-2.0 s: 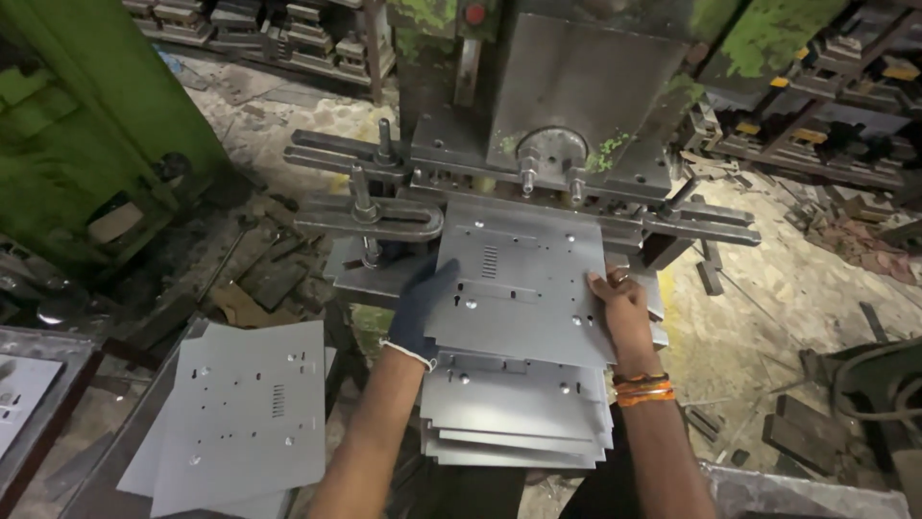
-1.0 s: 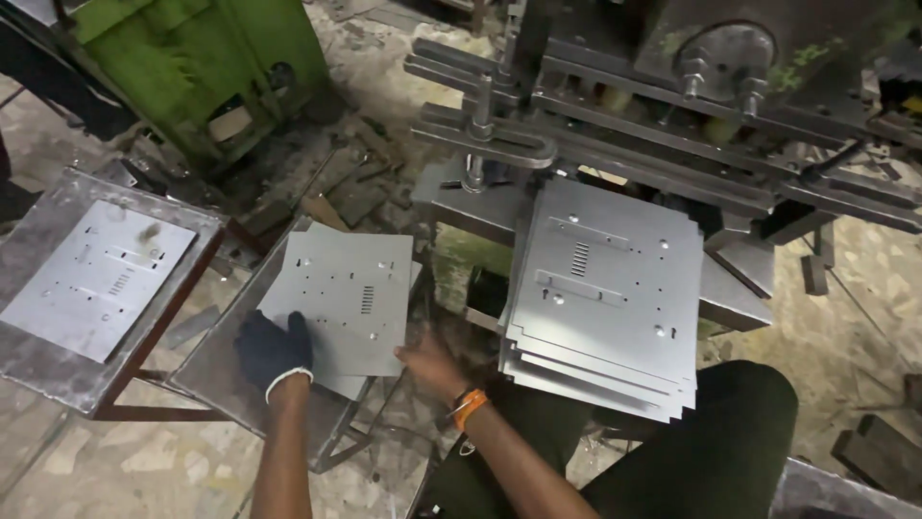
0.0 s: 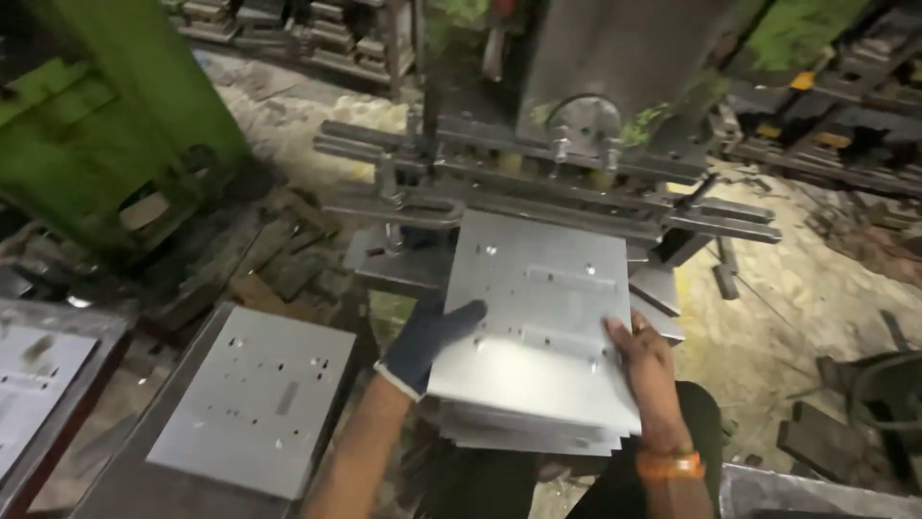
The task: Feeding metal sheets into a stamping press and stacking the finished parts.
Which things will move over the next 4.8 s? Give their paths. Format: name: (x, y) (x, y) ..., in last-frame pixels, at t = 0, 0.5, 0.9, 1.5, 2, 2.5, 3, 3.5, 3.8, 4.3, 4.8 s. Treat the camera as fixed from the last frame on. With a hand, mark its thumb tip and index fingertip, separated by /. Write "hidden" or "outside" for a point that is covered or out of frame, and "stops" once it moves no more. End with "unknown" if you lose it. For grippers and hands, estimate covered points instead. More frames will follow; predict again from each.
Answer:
perforated grey metal sheet: (536, 317) (546, 266) (545, 268) (517, 328) (552, 303) (557, 257) (541, 258) (540, 257) (533, 269) (519, 311) (519, 311)
left hand: (479, 309)/(485, 298) (487, 247)/(490, 245) (486, 240)/(489, 236) (436, 261)/(495, 263) (483, 311)/(500, 287) (495, 254)/(505, 247) (472, 247)/(481, 249) (471, 249)/(478, 247) (467, 267)/(466, 263) (351, 285)/(346, 284) (327, 323)/(313, 307)
right hand: (612, 321)/(605, 318) (612, 266)/(615, 281) (612, 266)/(612, 274) (565, 283)/(566, 257) (621, 299)/(649, 269) (634, 268)/(631, 261) (618, 267)/(615, 256) (614, 268)/(607, 253) (620, 274)/(619, 267) (370, 408)/(360, 333) (297, 378)/(296, 331)

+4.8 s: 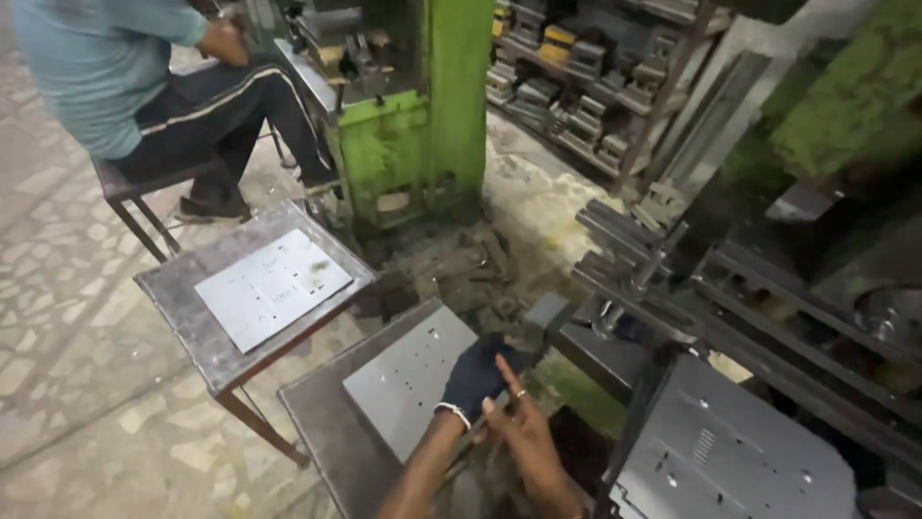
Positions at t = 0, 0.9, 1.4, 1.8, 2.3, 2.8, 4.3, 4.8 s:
perforated grey metal sheet: (409, 378) (409, 378) (409, 378) (409, 378) (429, 383) (431, 386) (665, 496) (811, 466)
left hand: (508, 362)/(501, 341) (416, 347)/(386, 345) (414, 350)/(381, 346) (408, 338)/(381, 350) (408, 339)/(382, 339) (405, 352)/(379, 353) (581, 450)/(583, 431) (741, 431)/(735, 388)
right hand: (485, 402)/(496, 359) (449, 451)/(450, 455) (439, 452)/(445, 453) (438, 450)/(445, 461) (444, 450)/(452, 464) (444, 453)/(453, 469) outside outside

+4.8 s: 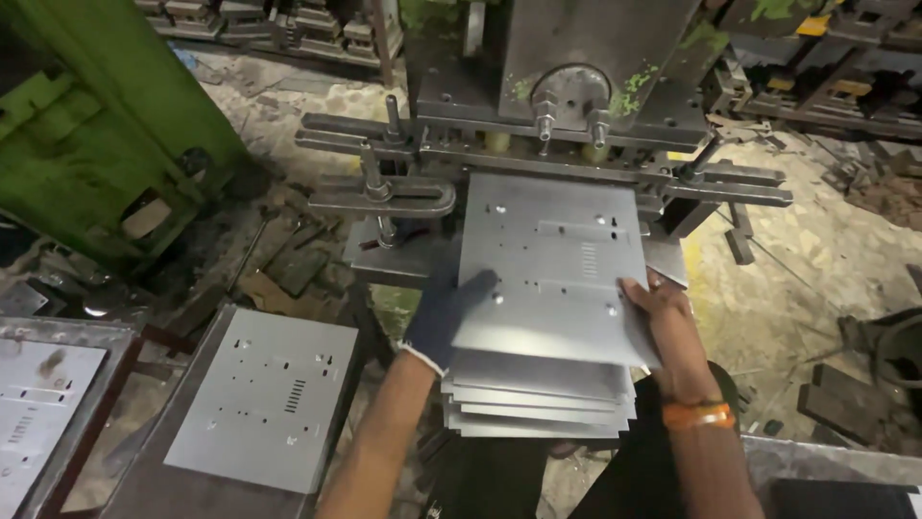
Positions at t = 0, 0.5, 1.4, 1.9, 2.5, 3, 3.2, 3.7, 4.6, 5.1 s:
perforated grey metal sheet: (553, 265) (538, 249) (540, 256) (510, 303) (562, 317) (562, 278) (555, 249) (537, 250) (534, 246) (536, 298)
left hand: (491, 275)/(479, 240) (464, 242)/(469, 241) (459, 244)/(462, 249) (446, 283)/(474, 265) (500, 329)/(515, 300) (490, 296)/(504, 276) (493, 264)/(502, 253) (472, 245)/(476, 239) (466, 240)/(471, 232) (360, 288)/(349, 282)
right hand: (625, 284)/(617, 271) (605, 257)/(605, 257) (602, 259)/(604, 256) (573, 273)/(571, 255) (573, 249)/(556, 232) (642, 270)/(636, 261) (627, 253)/(619, 243) (602, 251)/(597, 242) (596, 245)/(595, 231) (561, 265)/(567, 238)

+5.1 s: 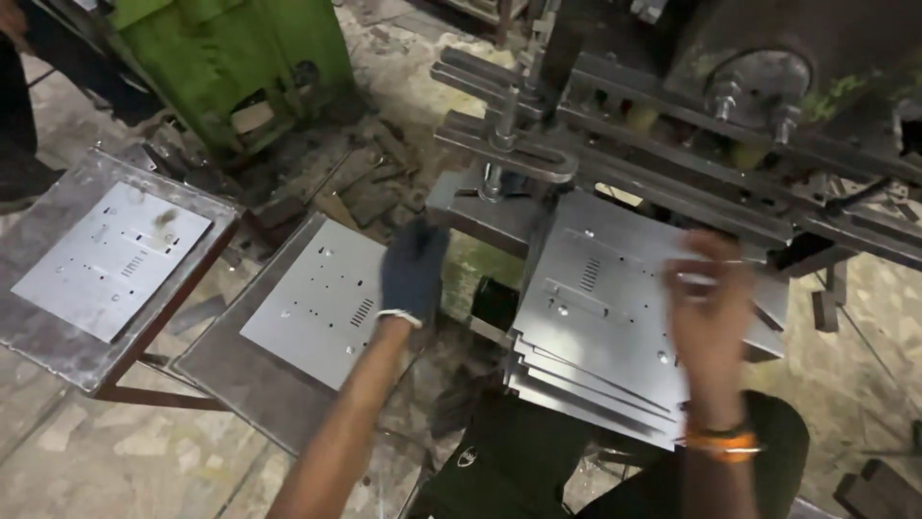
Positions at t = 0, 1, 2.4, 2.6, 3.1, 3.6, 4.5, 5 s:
perforated grey metal sheet: (329, 304) (329, 304) (327, 305) (326, 300) (366, 288) (641, 276) (635, 237) (641, 236)
left hand: (441, 234)/(429, 225) (296, 293)/(243, 287) (312, 296)/(254, 295) (314, 294)/(250, 291) (316, 291)/(308, 300) (575, 275)/(578, 243) (569, 207)/(575, 206) (572, 203)/(575, 193)
right hand: (672, 268)/(690, 240) (346, 390)/(355, 347) (348, 376)/(345, 369) (356, 370)/(359, 367) (396, 342)/(392, 328) (715, 306)/(711, 301) (703, 256)/(705, 271) (702, 250)/(723, 245)

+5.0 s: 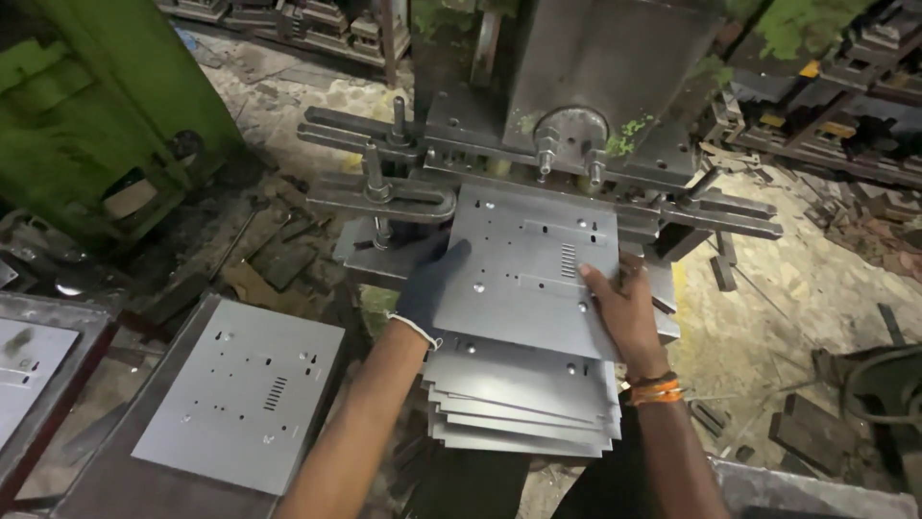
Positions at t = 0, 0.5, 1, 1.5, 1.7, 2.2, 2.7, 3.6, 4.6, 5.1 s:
perforated grey metal sheet: (533, 265) (532, 369) (548, 291) (542, 269) (539, 275) (545, 290) (519, 363) stops
perforated grey metal sheet: (242, 392) (242, 392) (242, 392) (242, 392) (242, 392) (242, 392) (242, 392) (237, 391) (488, 337) (535, 268)
left hand: (464, 246)/(467, 235) (477, 296)/(513, 293) (490, 281)/(505, 275) (480, 241)/(486, 237) (441, 235)/(453, 245) (371, 278)/(380, 279) (179, 356)/(166, 365) (228, 397)/(155, 400) (413, 358)/(426, 339) (472, 254)/(479, 255)
right hand: (587, 269)/(605, 260) (516, 323)/(514, 241) (617, 281)/(628, 259) (604, 265)/(604, 263) (601, 271)/(596, 280) (617, 281)/(620, 272) (397, 370)/(395, 360) (252, 471)/(268, 446) (559, 360)/(552, 344) (606, 281)/(600, 274)

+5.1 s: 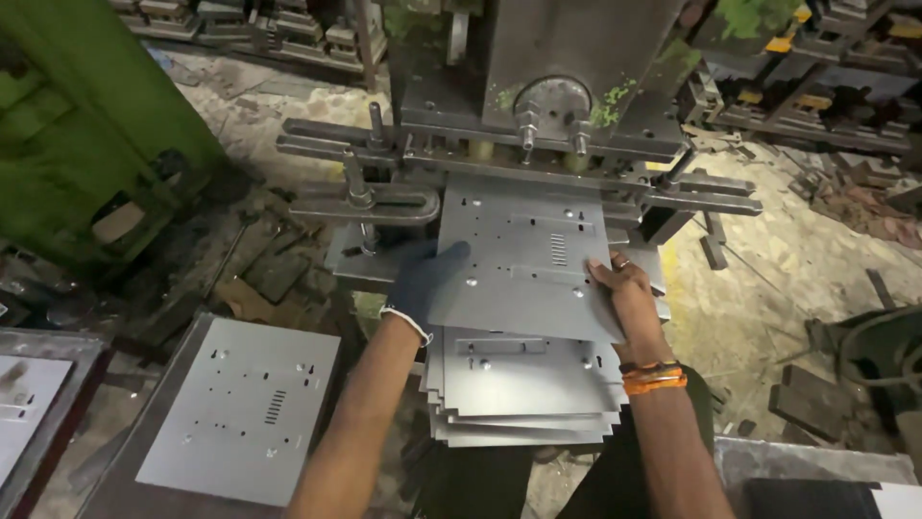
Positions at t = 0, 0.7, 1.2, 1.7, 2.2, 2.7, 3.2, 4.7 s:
perforated grey metal sheet: (523, 255) (525, 260) (525, 293) (547, 334) (530, 266) (526, 264) (527, 263) (520, 319)
left hand: (461, 246)/(467, 247) (460, 246)/(464, 246) (442, 245)/(480, 246) (488, 323)/(509, 308) (480, 254)/(476, 248) (466, 239)/(466, 232) (465, 236)/(473, 239) (201, 416)/(138, 422)
right hand: (593, 263)/(588, 256) (596, 265)/(591, 253) (586, 282)/(603, 258) (520, 320)/(526, 246) (604, 273)/(611, 282) (605, 263)/(612, 258) (600, 263)/(590, 254) (320, 475)/(328, 445)

